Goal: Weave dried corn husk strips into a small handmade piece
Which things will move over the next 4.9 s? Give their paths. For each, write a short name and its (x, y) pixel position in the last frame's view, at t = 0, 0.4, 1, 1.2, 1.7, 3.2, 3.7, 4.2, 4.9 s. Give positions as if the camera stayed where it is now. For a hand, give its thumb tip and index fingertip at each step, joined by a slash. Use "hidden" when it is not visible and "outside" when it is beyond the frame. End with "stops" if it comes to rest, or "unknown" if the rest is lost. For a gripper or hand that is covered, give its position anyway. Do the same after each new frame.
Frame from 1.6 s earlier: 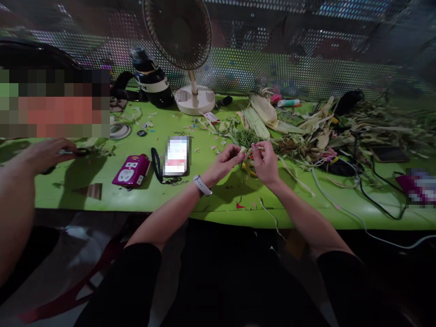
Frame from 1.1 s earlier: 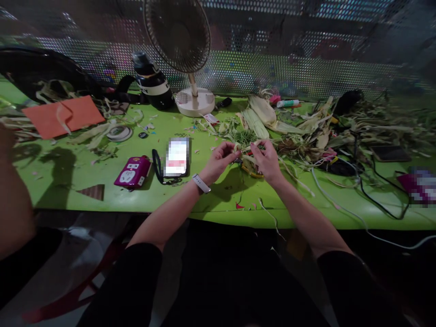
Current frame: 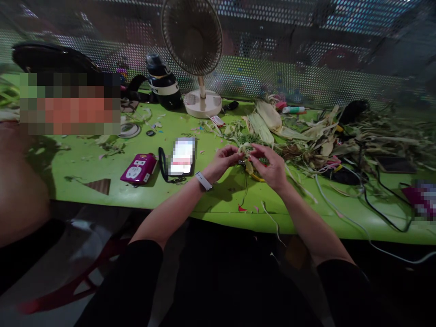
woven corn husk strips: (245, 151) (248, 149) (247, 150) (247, 152) (248, 157) (250, 162) (251, 160) (254, 163) (254, 172)
left hand: (245, 156)/(238, 155) (240, 149)/(234, 149) (241, 148)/(233, 148) (242, 152)/(235, 151) (248, 157)/(240, 155) (248, 163)/(248, 161) (248, 163)/(249, 161) (253, 171)/(253, 167) (254, 184)/(253, 180)
right hand: (252, 158)/(250, 147) (261, 150)/(261, 155) (260, 147)/(257, 145) (257, 152)/(256, 150) (252, 153)/(254, 154) (251, 160)/(252, 148) (254, 159)/(256, 146) (256, 154)/(254, 154) (254, 154)/(251, 156)

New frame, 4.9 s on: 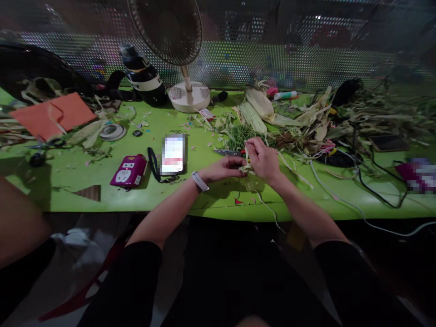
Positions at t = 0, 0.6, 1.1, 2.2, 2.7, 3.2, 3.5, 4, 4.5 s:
woven corn husk strips: (247, 164) (250, 167) (237, 146) (238, 145) (241, 155) (245, 162) (245, 162) (237, 148) (235, 146)
left hand: (248, 176)/(247, 172) (254, 176)/(248, 174) (236, 146)/(231, 145) (239, 149)/(236, 143) (247, 162)/(246, 161) (250, 168)/(240, 172) (249, 166)/(244, 168) (241, 153)/(237, 148) (237, 149)/(233, 147)
right hand: (246, 145)/(244, 147) (249, 138)/(248, 138) (231, 159)/(235, 164) (248, 147)/(251, 155) (244, 142)/(245, 147) (240, 147)/(243, 150) (244, 141)/(246, 141) (239, 159)/(239, 158) (243, 156)/(244, 157)

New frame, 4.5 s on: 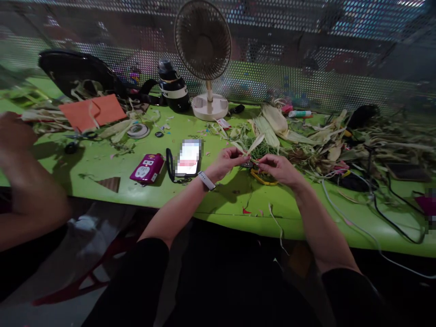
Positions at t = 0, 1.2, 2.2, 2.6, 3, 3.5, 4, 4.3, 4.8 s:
woven corn husk strips: (249, 156) (248, 164) (252, 161) (253, 163) (254, 162) (259, 161) (255, 157) (255, 158) (257, 165)
left hand: (252, 159)/(247, 157) (263, 180)/(256, 180) (255, 156)/(250, 162) (251, 154)/(248, 146) (255, 158)/(251, 147) (253, 156)/(248, 150) (253, 156)/(254, 161) (256, 159)/(252, 164) (261, 167)/(254, 172)
right hand: (256, 167)/(257, 167) (247, 167)/(247, 162) (253, 160)/(251, 168) (251, 166)/(255, 163) (250, 165)/(253, 163) (259, 161)/(259, 159) (259, 160)/(257, 157) (260, 158)/(258, 155) (260, 159)/(259, 158)

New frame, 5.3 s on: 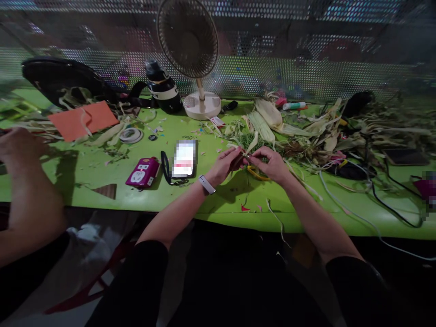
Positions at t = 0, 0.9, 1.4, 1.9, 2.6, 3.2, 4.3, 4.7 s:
woven corn husk strips: (245, 155) (246, 155) (254, 161) (253, 162) (254, 163) (252, 166) (250, 160) (251, 159)
left hand: (243, 148)/(244, 155) (250, 156)/(244, 158) (257, 166)/(254, 165) (256, 169)/(249, 157) (254, 171)/(251, 165) (252, 172)/(250, 166) (251, 163)/(246, 153) (251, 166)/(247, 155)
right hand: (248, 158)/(254, 160) (260, 149)/(263, 148) (260, 147)/(259, 151) (258, 150)/(259, 152) (257, 149)/(255, 155) (256, 149)/(255, 157) (259, 155)/(258, 153) (251, 156)/(256, 159)

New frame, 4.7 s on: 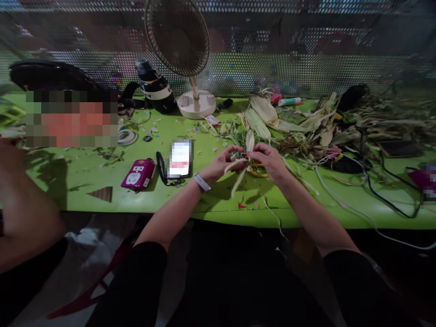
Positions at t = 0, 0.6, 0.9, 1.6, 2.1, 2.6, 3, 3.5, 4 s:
woven corn husk strips: (246, 157) (247, 151) (247, 153) (248, 158) (242, 152) (240, 152) (240, 150) (246, 157) (248, 159)
left hand: (247, 164)/(242, 153) (247, 160)/(247, 152) (247, 157)/(247, 156) (250, 166)/(248, 167) (240, 153)/(244, 150) (245, 155)/(243, 153) (243, 153)/(240, 152) (248, 160)/(246, 160) (249, 164)/(245, 163)
right hand: (246, 154)/(251, 156) (249, 148)/(257, 153) (251, 145)/(254, 149) (249, 146)/(255, 152) (245, 154)/(251, 159) (246, 157)/(249, 161) (244, 161)/(249, 166) (251, 148)/(253, 155) (253, 145)/(252, 151)

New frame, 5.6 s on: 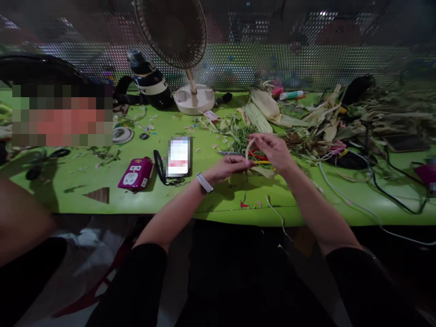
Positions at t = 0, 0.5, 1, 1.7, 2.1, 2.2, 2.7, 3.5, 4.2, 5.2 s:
woven corn husk strips: (249, 162) (245, 150) (238, 145) (236, 145) (237, 145) (238, 145) (247, 148) (248, 151) stops
left hand: (253, 164)/(251, 168) (243, 147)/(243, 148) (240, 145)/(238, 145) (233, 138)/(236, 143) (237, 144)/(234, 144) (239, 145)/(236, 144) (247, 153)/(246, 152) (254, 165)/(252, 167) (241, 146)/(242, 150) (243, 150)/(243, 153)
right hand: (256, 138)/(249, 144) (273, 125)/(258, 141) (240, 156)/(245, 163) (243, 152)/(248, 157) (238, 160)/(244, 164) (239, 157)/(245, 161) (253, 143)/(255, 147) (245, 154)/(245, 159) (251, 147)/(253, 149) (261, 136)/(264, 135)

